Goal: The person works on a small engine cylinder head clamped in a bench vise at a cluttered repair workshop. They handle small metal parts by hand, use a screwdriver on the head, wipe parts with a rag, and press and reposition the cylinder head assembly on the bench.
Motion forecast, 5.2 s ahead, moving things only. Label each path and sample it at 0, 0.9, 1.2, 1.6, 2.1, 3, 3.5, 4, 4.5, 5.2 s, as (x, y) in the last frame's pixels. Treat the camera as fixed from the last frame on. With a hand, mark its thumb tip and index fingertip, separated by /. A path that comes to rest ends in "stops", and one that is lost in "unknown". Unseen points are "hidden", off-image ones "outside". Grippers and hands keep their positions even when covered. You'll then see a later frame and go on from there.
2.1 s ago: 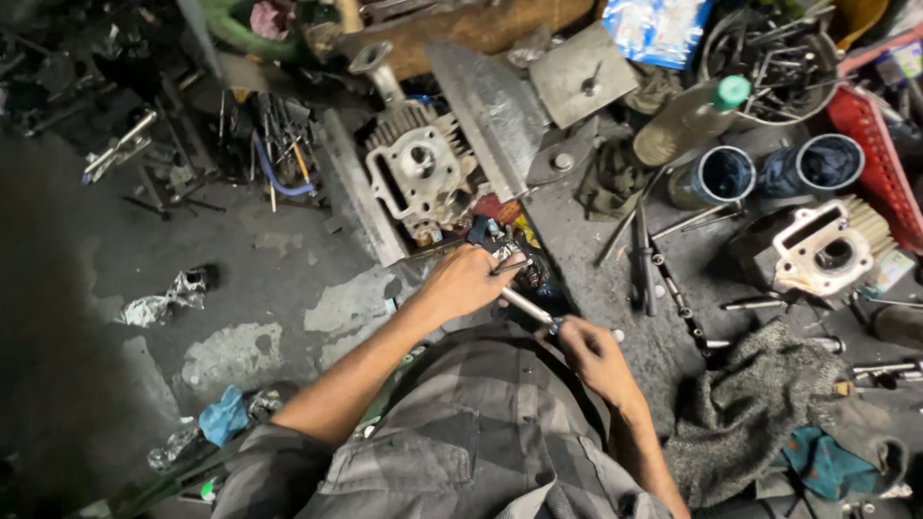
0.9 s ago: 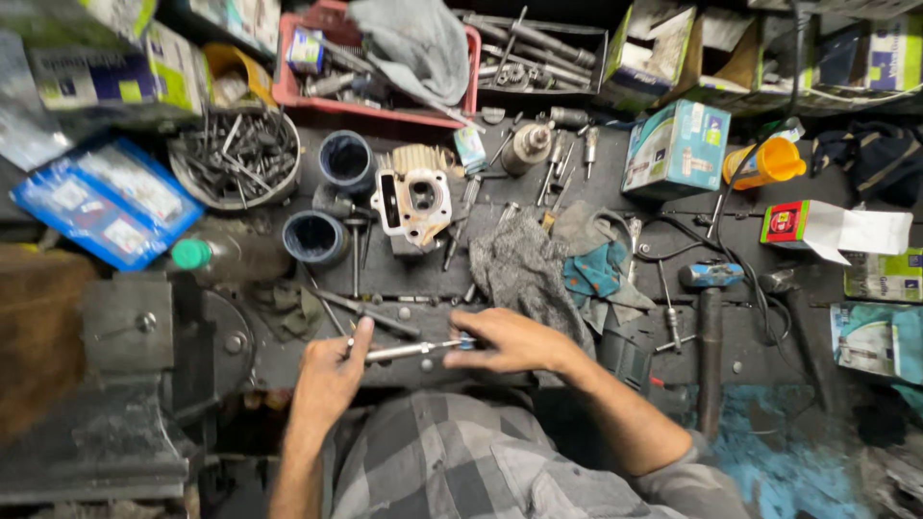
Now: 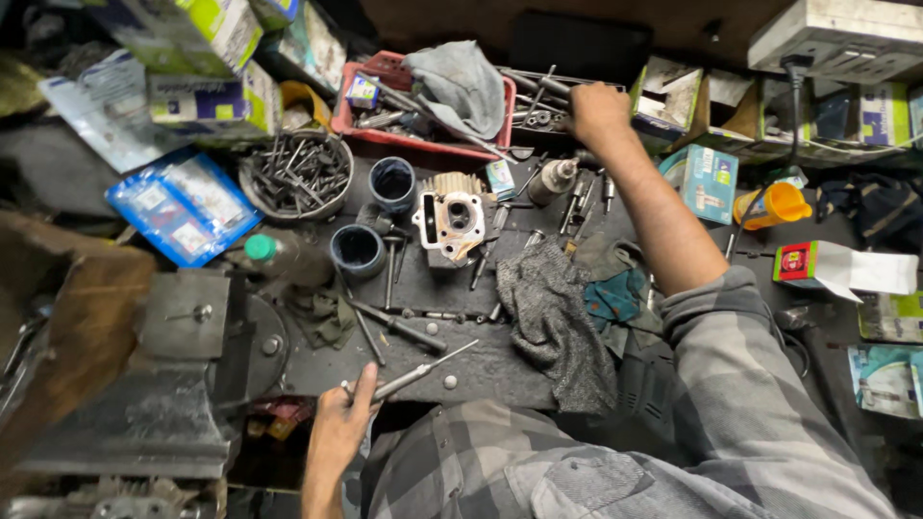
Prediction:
steel T-handle valve seat cutter holder: (399, 382) outside outside outside outside outside outside outside outside outside
small silver cutter head: hidden (400, 432) outside outside outside outside outside (345, 515) outside outside
left hand: (370, 370)/(378, 391) outside outside outside outside outside outside outside outside outside
right hand: (560, 127)/(578, 108) (415, 441)/(399, 422) outside outside outside outside outside (341, 475)/outside outside outside

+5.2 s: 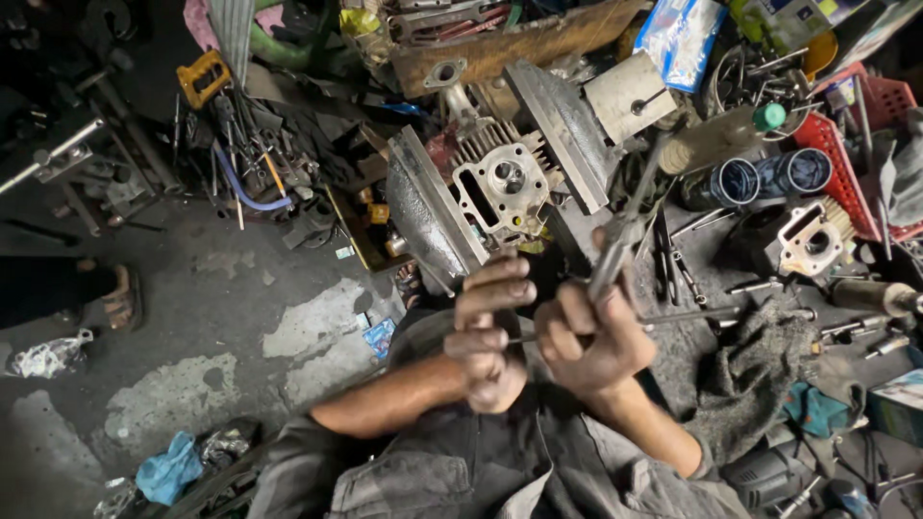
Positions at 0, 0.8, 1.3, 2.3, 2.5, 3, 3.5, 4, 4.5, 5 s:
steel T-handle valve seat cutter holder: (609, 270) (548, 245) (539, 238) (536, 228) (545, 227) (532, 207) (527, 230) (555, 229) (515, 193) (562, 238)
small silver cutter head: (629, 226) (528, 208) (520, 200) (505, 203) (512, 195) (506, 179) hidden hidden hidden hidden
left hand: (467, 369)/(498, 305) (384, 189)/(389, 187) (386, 170)/(378, 154) (428, 167)/(409, 131) (427, 152)/(403, 112) (489, 293)/(476, 292) (510, 222)/(507, 172) (610, 157)/(592, 139) (463, 276)/(438, 210) (724, 171)/(754, 110)
right hand: (630, 297)/(604, 238) (557, 300)/(540, 218) (545, 258)/(522, 206) (546, 208)/(543, 216) (564, 217)/(551, 220) (557, 235)/(530, 172) (517, 249)/(552, 212) (607, 173)/(646, 155) (520, 255)/(541, 214) (554, 220)/(564, 210)

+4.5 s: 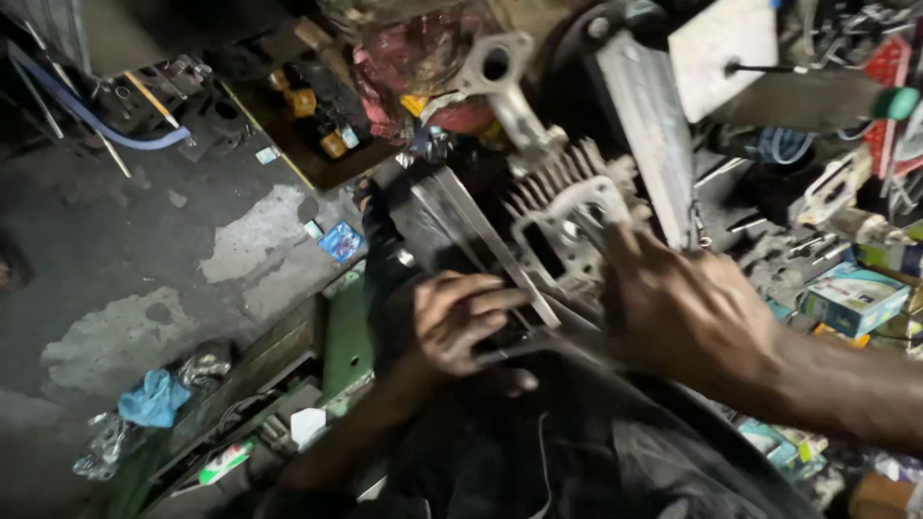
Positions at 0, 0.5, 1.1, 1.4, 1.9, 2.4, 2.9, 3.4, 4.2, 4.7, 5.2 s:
steel T-handle valve seat cutter holder: (598, 238) (626, 253) (600, 241) (608, 250) (624, 264) (612, 251) (647, 269) (604, 244) (622, 252) (624, 259) (642, 253)
small silver cutter head: hidden hidden hidden hidden (578, 218) (588, 226) hidden hidden (578, 207) (596, 229) hidden
left hand: (557, 380)/(519, 300) (839, 183)/(915, 113) (557, 378)/(535, 307) (730, 230)/(718, 175) (644, 319)/(563, 320) (589, 337)/(584, 303) (760, 223)/(681, 193) (552, 394)/(536, 335) (581, 344)/(535, 346) (617, 337)/(636, 312) (823, 189)/(877, 124)
right hand: (597, 307)/(614, 241) (647, 273)/(637, 228) (614, 290)/(609, 226) (627, 292)/(643, 236) (729, 314)/(785, 224) (619, 328)/(620, 252) (746, 291)/(751, 224) (596, 315)/(605, 255) (666, 357)/(751, 222) (633, 296)/(622, 239) (730, 315)/(698, 286)

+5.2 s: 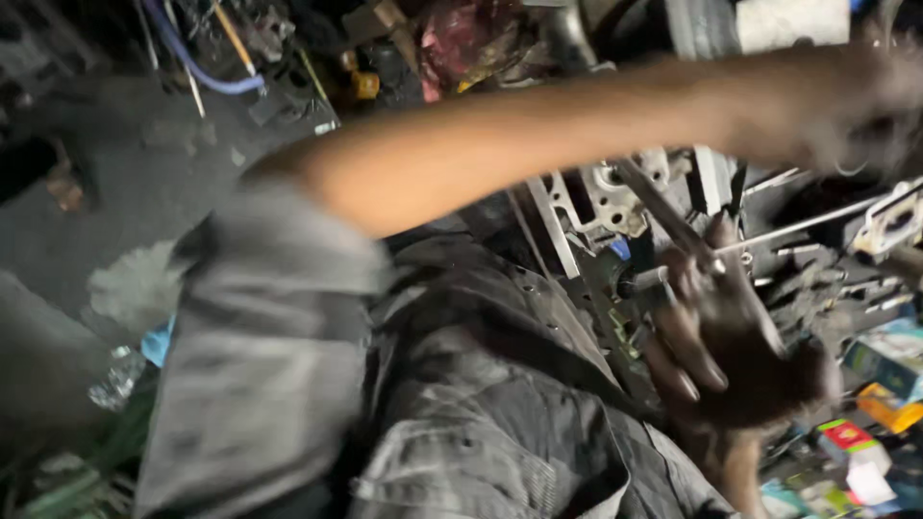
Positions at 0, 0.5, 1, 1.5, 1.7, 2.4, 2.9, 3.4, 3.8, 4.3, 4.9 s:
steel T-handle valve seat cutter holder: (671, 219) (789, 411) (734, 338) (678, 334) (676, 340) (709, 348) (649, 252) (641, 214) (637, 179) (656, 213) (638, 189)
small silver cutter head: hidden hidden hidden hidden hidden hidden (629, 204) (621, 166) stops
left hand: (879, 170)/outside (419, 110)/(413, 98) (475, 108)/(463, 77) (480, 112)/(459, 84) (472, 118)/(446, 90) (478, 114)/(458, 88) (463, 172)/(457, 169) (546, 320)/(560, 290) (576, 243)/(565, 201) (879, 149)/(846, 109) (557, 293)/(541, 206)
right hand: (756, 271)/(725, 245) (770, 361)/(826, 359) (719, 331)/(763, 341) (714, 331)/(726, 342) (710, 333)/(720, 343) (718, 306)/(734, 306) (643, 265)/(647, 237) (664, 243)/(596, 183) (644, 226)/(614, 161) (719, 257)/(752, 192) (627, 251)/(630, 188)

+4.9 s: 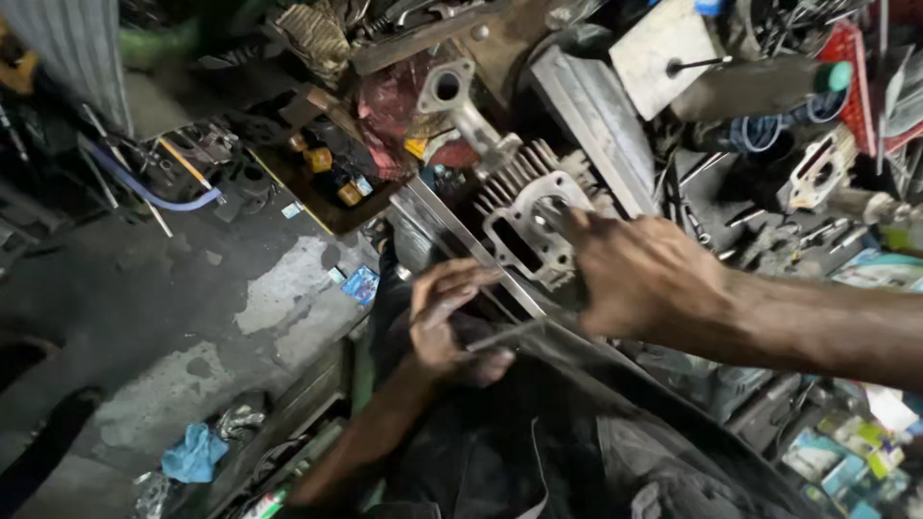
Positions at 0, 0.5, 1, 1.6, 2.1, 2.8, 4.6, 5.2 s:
steel T-handle valve seat cutter holder: (570, 231) (600, 252) (571, 230) (618, 238) (572, 230) (616, 241) hidden (726, 290)
left hand: (524, 345)/(486, 276) (777, 187)/(771, 141) (520, 352)/(504, 323) (783, 158)/(791, 108) (547, 360)/(522, 344) (769, 228)/(770, 179) (410, 244)/(394, 215) (439, 197)/(425, 184)
right hand: (580, 283)/(567, 223) (599, 273)/(609, 232) (596, 286)/(575, 217) (619, 271)/(622, 230) (601, 274)/(589, 209) (622, 294)/(618, 269) (695, 315)/(722, 330) (674, 270)/(726, 269)

